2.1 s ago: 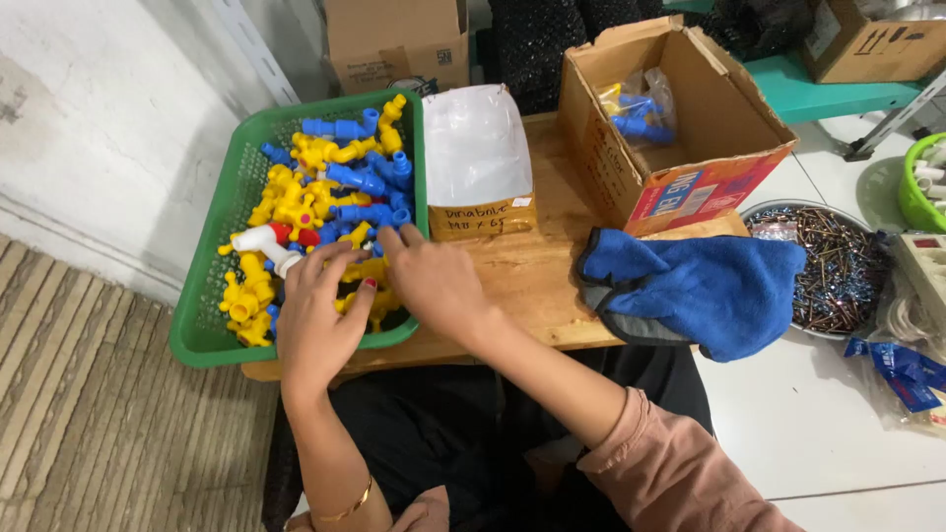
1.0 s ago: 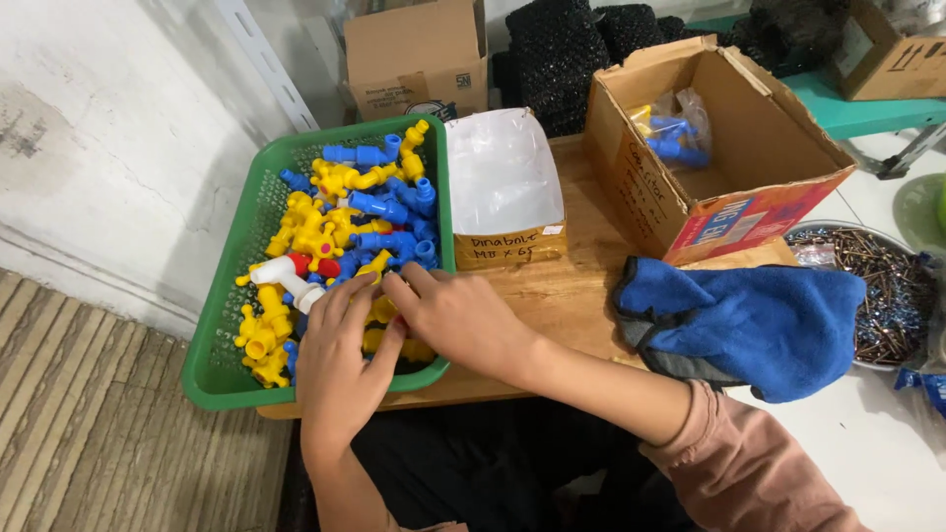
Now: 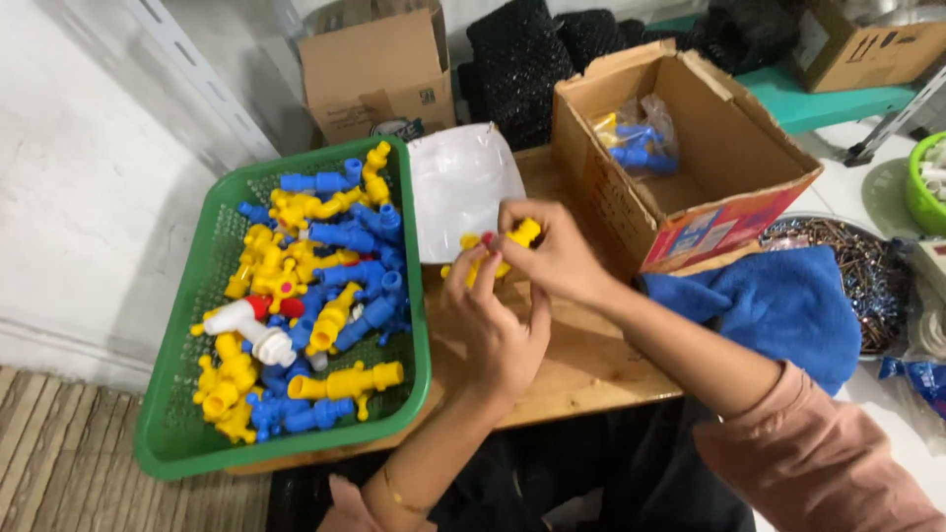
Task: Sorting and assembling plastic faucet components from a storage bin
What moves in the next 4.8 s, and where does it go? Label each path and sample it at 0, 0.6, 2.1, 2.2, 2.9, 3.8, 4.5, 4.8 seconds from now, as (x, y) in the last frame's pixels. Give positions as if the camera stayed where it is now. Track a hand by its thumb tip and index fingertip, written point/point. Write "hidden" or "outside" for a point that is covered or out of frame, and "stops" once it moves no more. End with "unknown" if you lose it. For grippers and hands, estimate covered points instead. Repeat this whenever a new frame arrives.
yellow plastic faucet: (480, 260) (522, 349) (520, 382) (522, 387) (527, 386) (515, 380) (523, 373) (510, 370)
yellow faucet nozzle: (525, 232) (558, 332) (552, 338) (556, 339) (566, 346) (547, 344) (561, 333) (540, 323)
blue and grey cloth: (769, 307) (751, 312) (711, 334) stops
left hand: (529, 280)/(497, 254) (535, 352)/(535, 324) (520, 359)/(521, 340) (524, 361)/(524, 341) (514, 350)/(520, 343) (498, 351)/(498, 345) (504, 350)/(523, 328) (484, 344)/(506, 327)
right hand: (494, 240)/(503, 243) (678, 348)/(694, 302) (534, 335)/(555, 358) (536, 336)/(557, 362) (542, 335)/(542, 322) (514, 327)/(527, 313) (535, 322)/(534, 334) (525, 328)/(519, 308)

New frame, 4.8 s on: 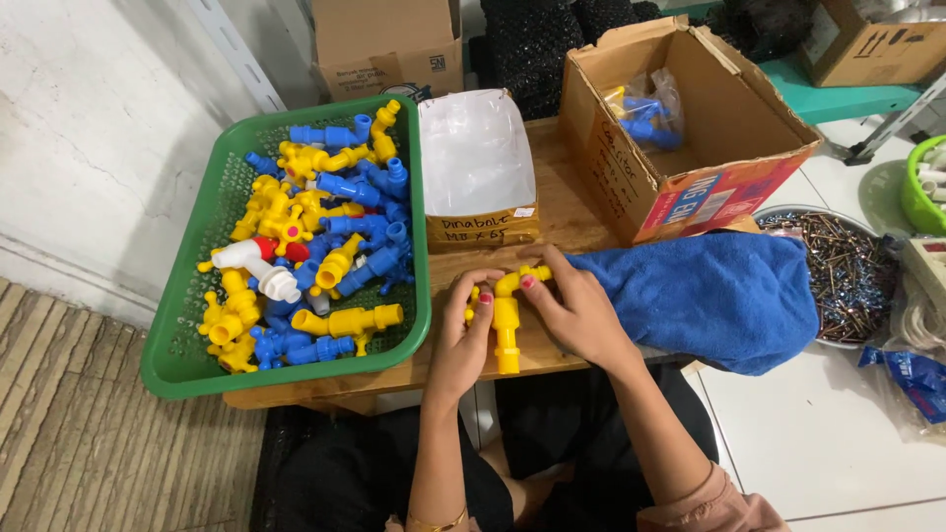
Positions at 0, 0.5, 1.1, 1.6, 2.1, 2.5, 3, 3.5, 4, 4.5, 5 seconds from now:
left hand: (482, 286)/(504, 273) (487, 293)/(508, 278) (481, 292)/(497, 273) (481, 292)/(492, 271) (476, 291)/(488, 268) (477, 292)/(488, 268) (479, 292)/(488, 270) (480, 292)/(489, 273) (480, 289)/(492, 272) (479, 290)/(491, 272) (477, 294)/(481, 271)
right hand: (522, 277)/(517, 259) (517, 293)/(515, 270) (517, 302)/(513, 266) (528, 284)/(506, 265) (519, 295)/(512, 262) (527, 297)/(528, 277) (525, 293)/(515, 263) (525, 295)/(519, 250) (529, 283)/(517, 259) (530, 286)/(520, 244) (528, 291)/(512, 263)

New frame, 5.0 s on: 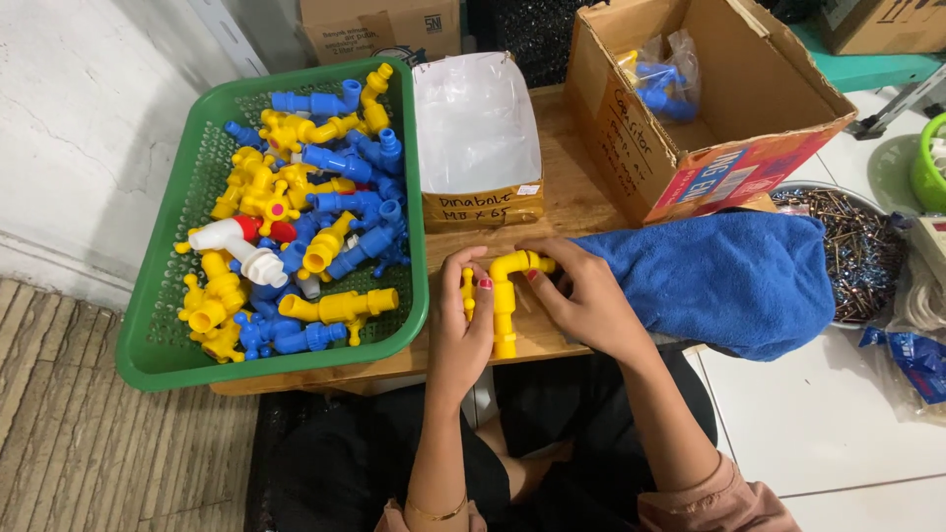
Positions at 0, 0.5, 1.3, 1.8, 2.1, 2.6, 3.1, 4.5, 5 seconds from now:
yellow plastic faucet: (503, 297) (528, 298) (274, 327) (341, 316) (354, 309) stops
yellow faucet nozzle: (541, 263) (555, 255) (356, 280) (393, 325) stops
blue plastic faucet: (378, 152) (378, 152) (378, 152) (378, 152) (378, 152) (368, 149) (349, 124) (549, 291) (521, 295)
blue faucet nozzle: hidden hidden hidden hidden hidden hidden (380, 95) (616, 262) (582, 258)
left hand: (480, 280)/(483, 255) (534, 307)/(516, 262) (251, 367)/(173, 332) (344, 335)/(324, 307) (317, 215)/(293, 187) (331, 213)/(339, 178) (368, 197)/(304, 136) (580, 309)/(552, 259) (540, 291)/(535, 279)
right hand: (533, 276)/(517, 246) (545, 268)/(529, 242) (345, 296)/(338, 266) (361, 293)/(353, 264) (380, 154)/(369, 118) (382, 143)/(382, 132) (377, 99)/(373, 95) (598, 236)/(595, 254) (552, 243)/(543, 268)

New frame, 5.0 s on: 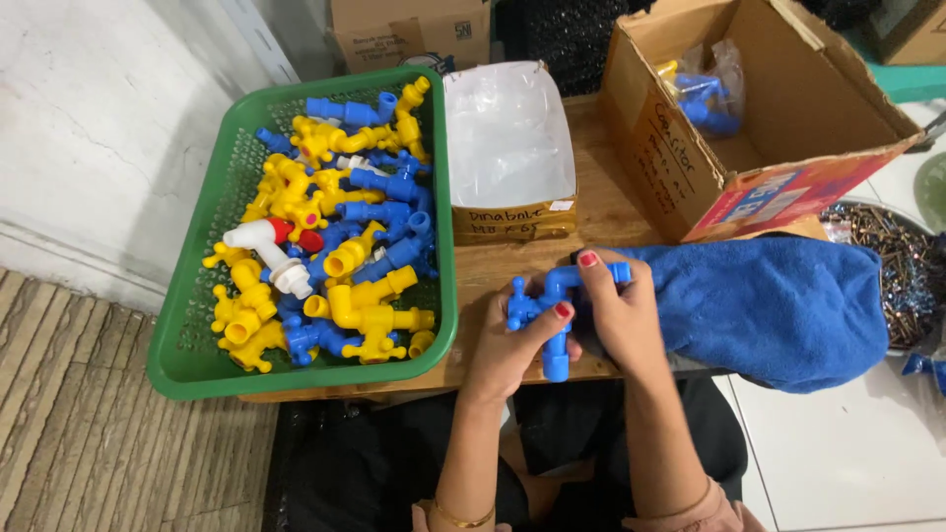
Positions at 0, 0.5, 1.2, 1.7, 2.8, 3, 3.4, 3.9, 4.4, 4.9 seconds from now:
blue plastic faucet: (550, 310) (550, 305) (549, 300) (532, 296) (549, 345) (420, 334) (360, 281) (367, 283) hidden hidden
blue faucet nozzle: (613, 273) (595, 271) (601, 266) (619, 252) hidden hidden hidden hidden hidden hidden
yellow plastic faucet with red dot: (248, 281) (248, 281) (248, 281) (248, 281) (248, 281) (248, 281) (248, 281) (248, 281) (236, 280) (224, 278)
left hand: (571, 308)/(565, 295) (558, 285)/(555, 278) (554, 280)/(550, 277) (514, 275)/(524, 273) (558, 370)/(543, 324) (436, 361)/(394, 321) (385, 291)/(339, 294) (326, 318)/(289, 266) (236, 289)/(210, 215) (241, 303)/(203, 254)
right hand: (583, 257)/(572, 282) (615, 258)/(595, 278) (606, 271)/(600, 253) (639, 256)/(623, 241) (594, 305)/(581, 285) (467, 310)/(465, 284) (386, 269)/(400, 257) (376, 282)/(393, 264) (264, 290)/(249, 298) (245, 297)/(236, 255)

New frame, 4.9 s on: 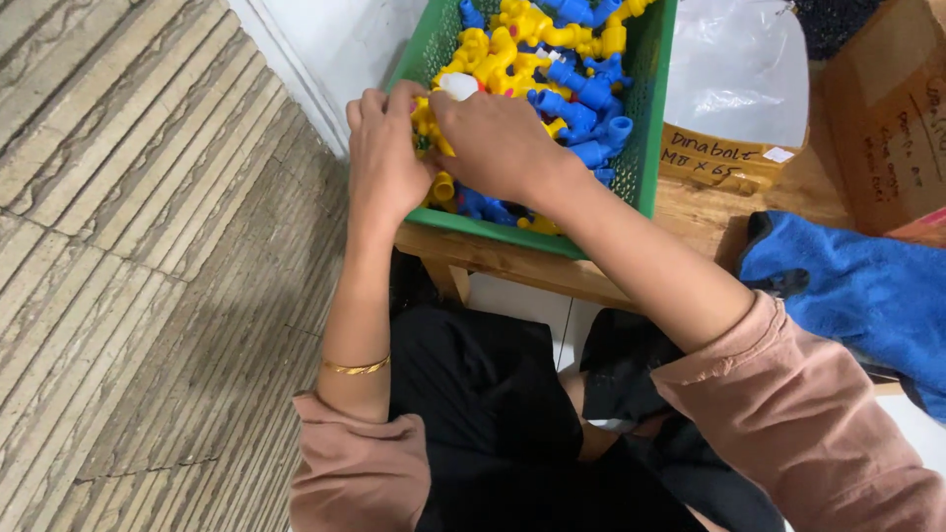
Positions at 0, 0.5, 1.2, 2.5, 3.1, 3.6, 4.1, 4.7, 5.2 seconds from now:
yellow plastic faucet with red dot: (429, 130) (459, 121) (752, 234) (717, 280) (719, 283) (737, 272) (705, 272) (721, 273) (723, 278)
left hand: (428, 161)/(421, 100) (486, 125)/(425, 103) (778, 236)/(723, 209) (689, 247)/(691, 267) (695, 245)/(698, 272) (706, 243)/(706, 263) (677, 241)/(665, 252) (718, 242)/(711, 256) (723, 237)/(726, 258)
right hand: (440, 154)/(445, 112) (486, 116)/(485, 89) (797, 221)/(797, 224) (773, 239)/(765, 273) (789, 250)/(774, 277) (804, 230)/(824, 205) (871, 195)/(833, 263) (778, 217)/(751, 250) (812, 242)/(770, 267)

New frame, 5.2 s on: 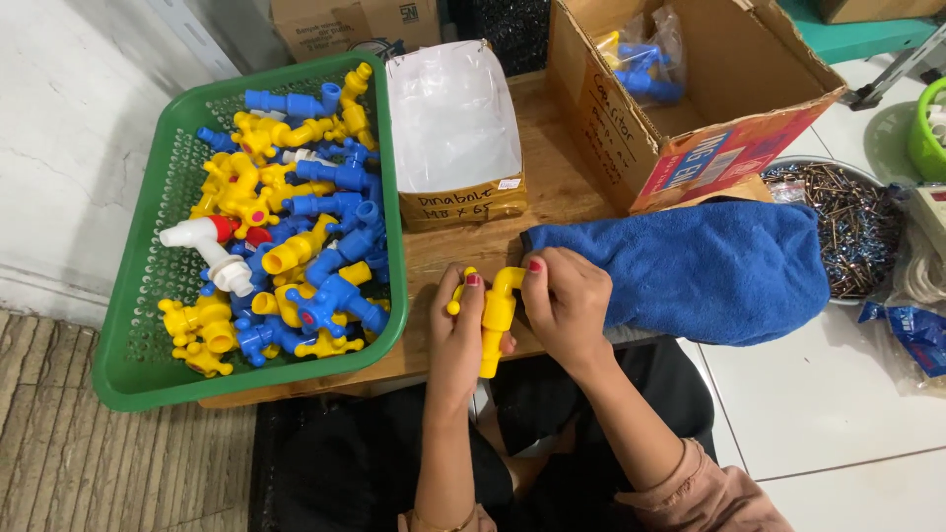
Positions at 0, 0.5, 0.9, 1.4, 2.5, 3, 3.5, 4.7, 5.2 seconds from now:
yellow plastic faucet with red dot: (497, 307) (493, 302) (484, 305) (486, 301) (483, 304) (484, 301) (489, 302) (487, 299) (475, 298)
left hand: (474, 274)/(493, 286) (465, 283)/(482, 289) (455, 280)/(471, 284) (455, 280)/(472, 286) (455, 283)/(469, 289) (458, 283)/(473, 289) (465, 279)/(479, 290) (461, 281)/(473, 288) (489, 286)/(469, 291)
right hand: (538, 253)/(526, 282) (515, 263)/(512, 262) (505, 271)/(497, 256) (514, 263)/(506, 254) (507, 273)/(493, 251) (513, 268)/(503, 247) (536, 250)/(504, 247) (517, 268)/(504, 250) (516, 267)/(512, 268)

